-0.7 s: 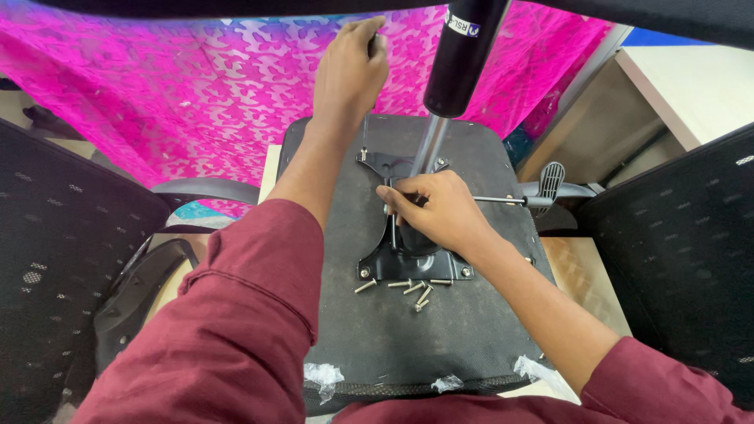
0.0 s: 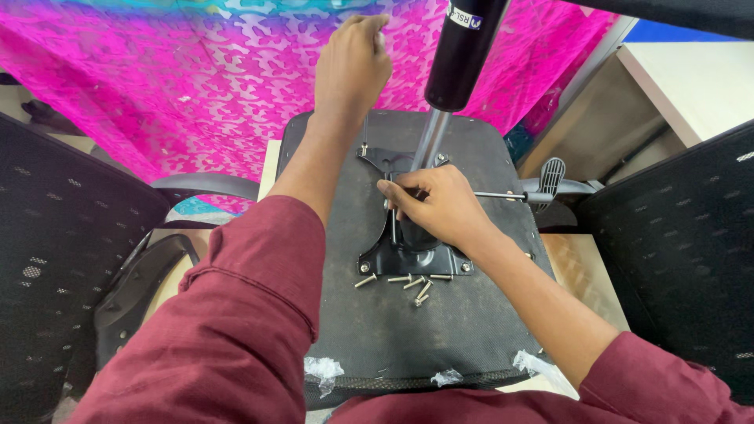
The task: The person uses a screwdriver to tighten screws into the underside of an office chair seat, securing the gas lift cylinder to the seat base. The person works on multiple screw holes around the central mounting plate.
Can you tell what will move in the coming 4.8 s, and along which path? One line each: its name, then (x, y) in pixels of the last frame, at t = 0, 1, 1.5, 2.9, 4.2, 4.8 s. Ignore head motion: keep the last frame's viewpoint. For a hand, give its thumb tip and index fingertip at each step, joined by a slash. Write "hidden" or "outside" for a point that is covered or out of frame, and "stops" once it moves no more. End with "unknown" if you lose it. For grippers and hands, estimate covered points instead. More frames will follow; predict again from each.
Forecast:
left hand: (384, 29)/(385, 7) (379, 46)/(373, 18) (374, 50)/(371, 26) (374, 35)/(372, 2) (377, 51)/(372, 28) (384, 47)/(374, 19)

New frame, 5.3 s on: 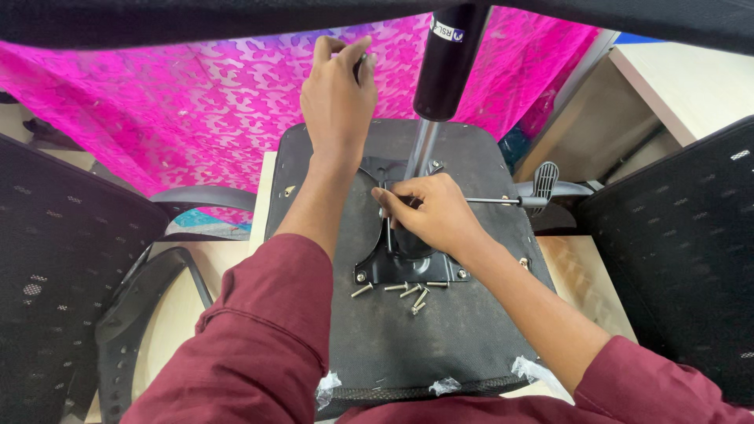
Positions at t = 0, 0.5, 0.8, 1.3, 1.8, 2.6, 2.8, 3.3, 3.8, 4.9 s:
left hand: (366, 57)/(358, 35) (357, 53)/(357, 32) (362, 56)/(358, 33) (372, 51)/(368, 36) (381, 56)/(374, 42) (377, 58)/(368, 43) (366, 58)/(365, 40) (370, 57)/(360, 40) (366, 51)/(363, 33) (365, 50)/(361, 31)

